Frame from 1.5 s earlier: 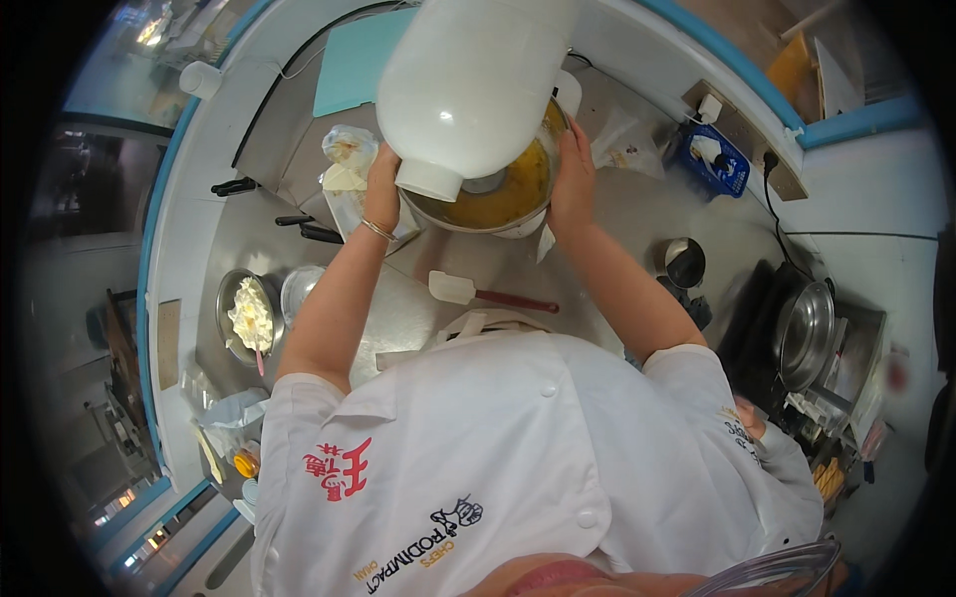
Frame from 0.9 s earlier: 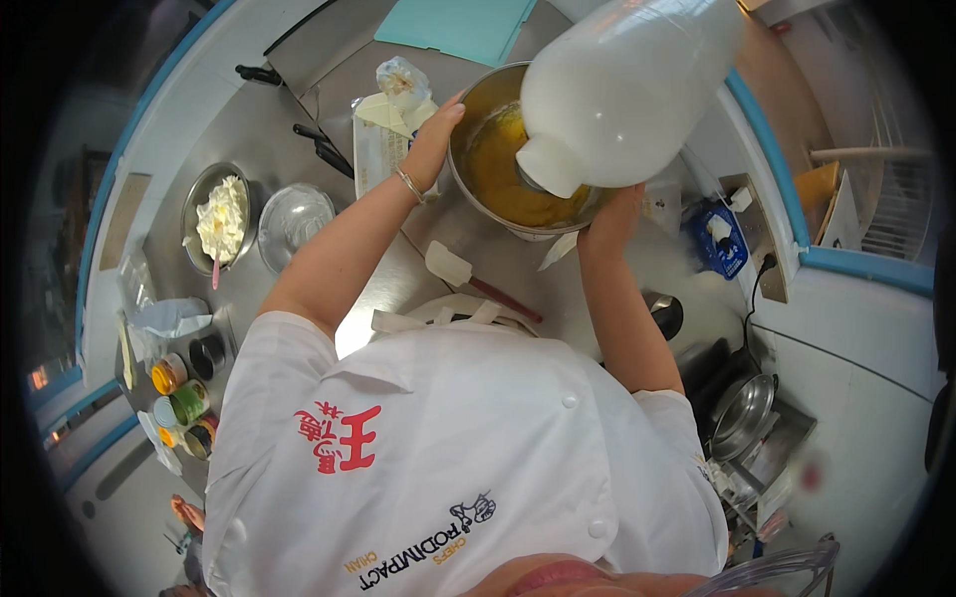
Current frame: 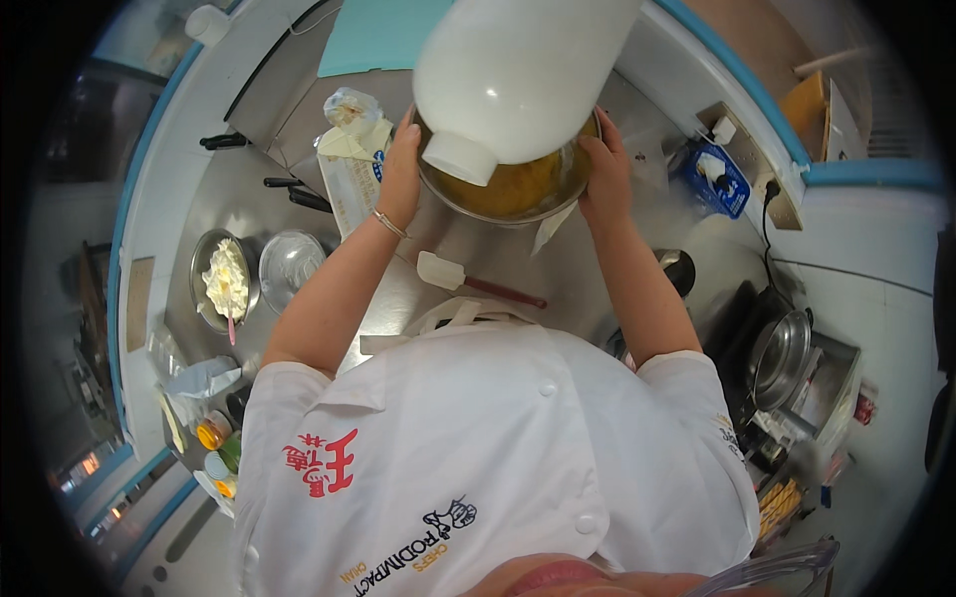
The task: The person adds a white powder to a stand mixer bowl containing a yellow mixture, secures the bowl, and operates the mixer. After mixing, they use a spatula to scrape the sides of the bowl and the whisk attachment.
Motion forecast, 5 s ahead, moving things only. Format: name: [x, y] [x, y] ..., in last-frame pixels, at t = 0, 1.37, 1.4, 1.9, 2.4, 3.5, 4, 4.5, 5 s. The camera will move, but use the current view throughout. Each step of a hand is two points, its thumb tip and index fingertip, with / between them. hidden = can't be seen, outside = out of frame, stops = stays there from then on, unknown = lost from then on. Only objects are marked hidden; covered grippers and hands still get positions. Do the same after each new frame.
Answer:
steel mixing bowl: [505, 170] [495, 156] [495, 157] [496, 159] [490, 158] [491, 161] [488, 160] [495, 159] [499, 159]
left hand: [412, 129]/[421, 107] [405, 179]/[414, 165] [406, 180]/[413, 165] [405, 183]/[411, 171] [400, 184]/[408, 171] [400, 186]/[408, 171] [401, 188]/[408, 172] [405, 188]/[412, 171] [407, 181]/[413, 166]
right hand: [587, 136]/[587, 105] [620, 99]/[610, 99] [616, 101]/[606, 100] [578, 114]/[567, 115] [573, 81]/[578, 67] [564, 78]/[565, 69] [559, 83]/[565, 67] [563, 92]/[565, 83] [576, 89]/[579, 81]

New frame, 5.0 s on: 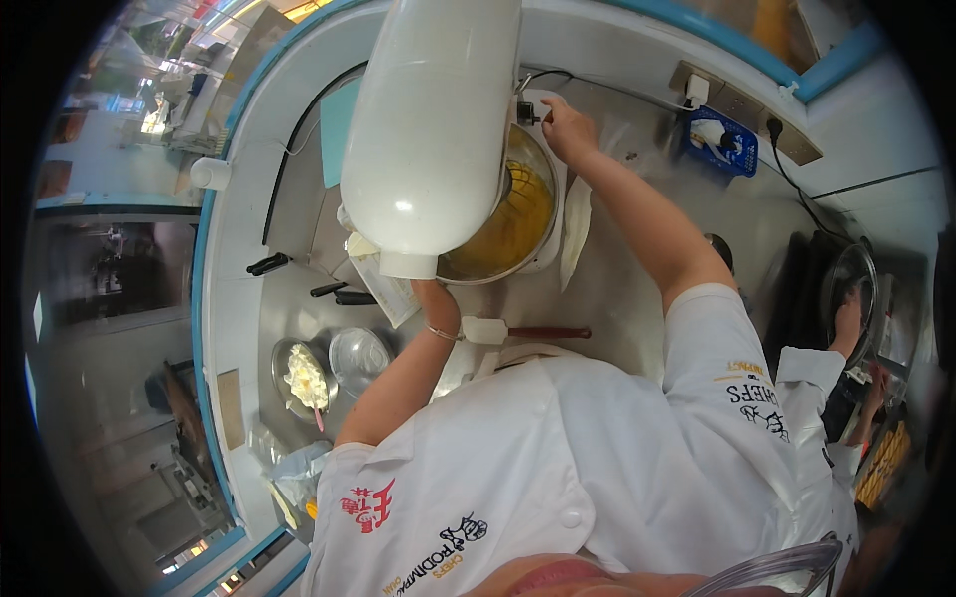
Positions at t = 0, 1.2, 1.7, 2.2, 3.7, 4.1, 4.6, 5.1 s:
steel mixing bowl: [500, 212] [478, 209] [476, 209] [478, 211] [503, 220] [516, 222] [475, 204] [475, 207]
white stand mixer head: [430, 131] [430, 131] [430, 131] [430, 131] [442, 99] [461, 95] [435, 66] [423, 38]
left hand: [422, 264]/[426, 247] [415, 260]/[403, 243] [412, 260]/[402, 243] [417, 258]/[404, 238] [418, 257]/[339, 231] [452, 241]/[360, 216] [436, 122]/[357, 48] [423, 16]/outside
right hand: [541, 116]/[541, 106] [500, 92]/[503, 94] [503, 88]/[509, 92] [511, 82]/[518, 91] [495, 89]/[497, 81] [527, 175]/[531, 143] [537, 171]/[539, 137] [544, 170]/[544, 136]

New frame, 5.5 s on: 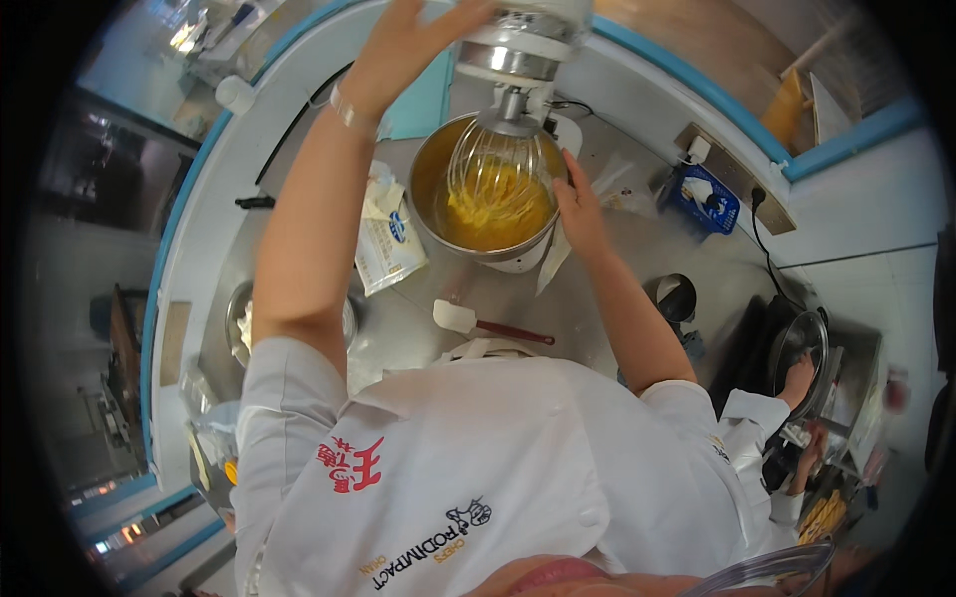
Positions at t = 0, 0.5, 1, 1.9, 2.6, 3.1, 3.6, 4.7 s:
steel mixing bowl: [487, 187] [481, 182] [477, 183] [489, 219] [485, 218] [485, 218] [485, 218] [503, 219]
white stand mixer head: [523, 27] [502, 36] stops
white spatula with red handle: [490, 325] [490, 325] [490, 325] [486, 328] [514, 304] [495, 322] [513, 347] [553, 203]
left hand: [476, 26]/outside [411, 181]/[423, 164] [411, 167]/[427, 147] [427, 237]/[421, 208] [374, 297]/[347, 262] [359, 300]/[359, 275] [362, 310]/[355, 317] [442, 205]/[448, 166]
right hand: [556, 180]/[562, 154] [552, 196]/[550, 174] [548, 222]/[554, 195] [510, 344]/[512, 332] [561, 340]/[537, 344] [545, 342]/[527, 341] [572, 361]/[549, 349] [602, 202]/[554, 178]

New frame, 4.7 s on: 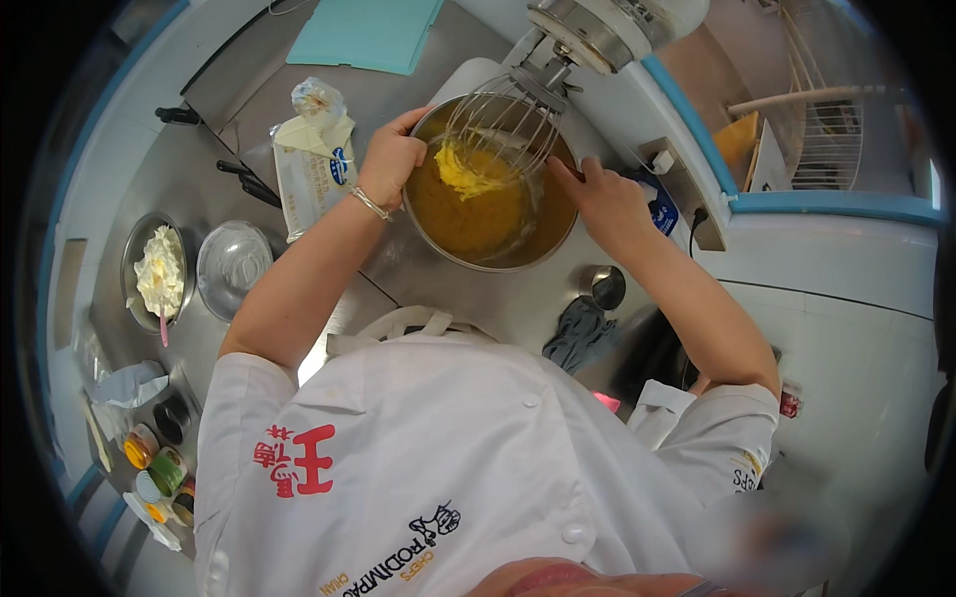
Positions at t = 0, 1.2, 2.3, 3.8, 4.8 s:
white spatula with red handle: [547, 182] [550, 166] [549, 203] [531, 188] [566, 149]
left hand: [423, 151]/[439, 111] [431, 148]/[445, 112] [432, 152]/[446, 112] [414, 170]/[430, 120] [421, 173]/[447, 113]
right hand: [593, 195]/[556, 158] [604, 187]/[577, 179] [593, 216]/[585, 217] [539, 246]/[532, 244] [596, 206]/[576, 170]

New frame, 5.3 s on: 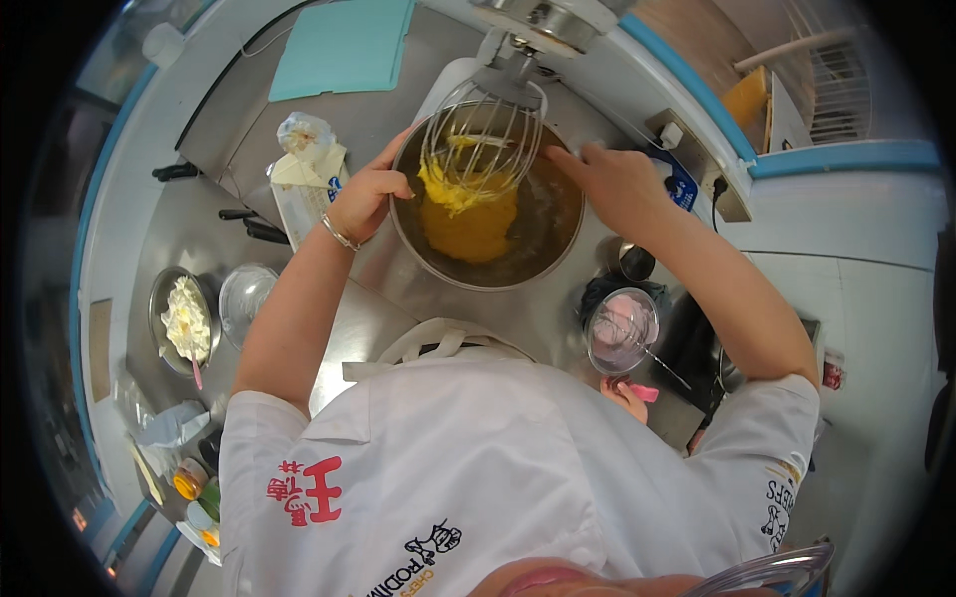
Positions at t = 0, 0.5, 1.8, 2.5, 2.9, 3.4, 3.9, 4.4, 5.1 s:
white spatula with red handle: [526, 149] [550, 156] [554, 192] [537, 246] [545, 200] [550, 227] [478, 246] [470, 251] [529, 247]
left hand: [405, 192]/[429, 127] [409, 194]/[428, 128] [433, 234]/[401, 170] [436, 244]/[401, 188] [428, 244]/[398, 192] [419, 238]/[393, 189] [410, 235]/[388, 187] [401, 239]/[379, 195] [410, 230]/[421, 223]
right hand: [591, 186]/[560, 157] [614, 194]/[577, 164] [611, 210]/[602, 194] [574, 249]/[560, 240] [590, 210]/[582, 198] [616, 253]/[597, 234] [540, 267]/[515, 243] [548, 272]/[527, 253] [602, 278]/[582, 253]

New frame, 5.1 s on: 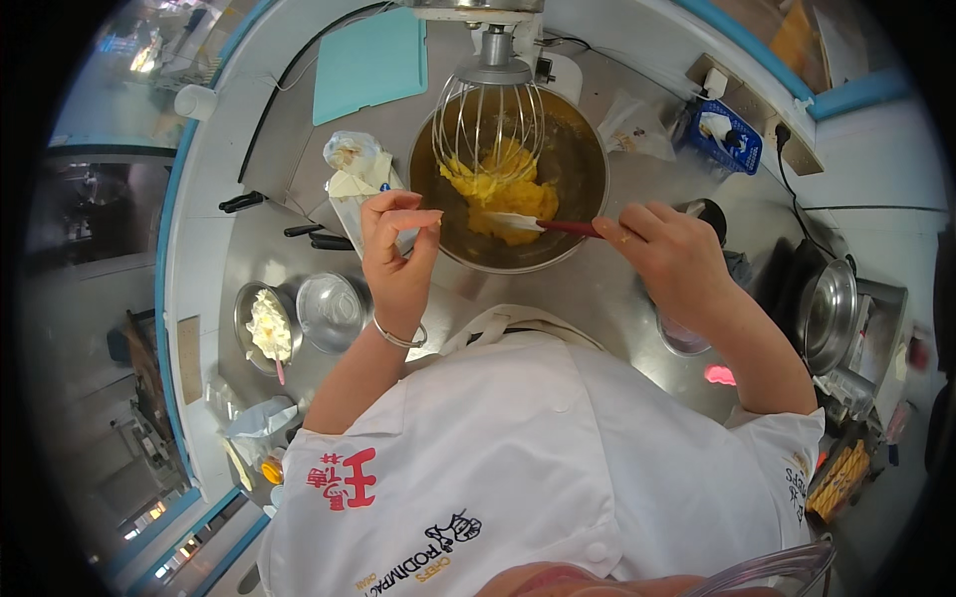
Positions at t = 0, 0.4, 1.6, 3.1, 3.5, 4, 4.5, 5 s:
white spatula with red handle: [553, 225] [556, 231] [556, 233] [603, 238] [595, 222] [622, 223] [575, 173] [600, 222]
left hand: [433, 225]/[437, 218] [414, 211]/[443, 186] [426, 202]/[434, 169] unknown
right hand: [638, 251]/[609, 225] [640, 258]/[619, 234] [642, 255]/[619, 237] [687, 288]/[678, 271] [680, 255]/[666, 232] [693, 286]/[676, 249] [625, 231]/[610, 192] [657, 292]/[639, 245]

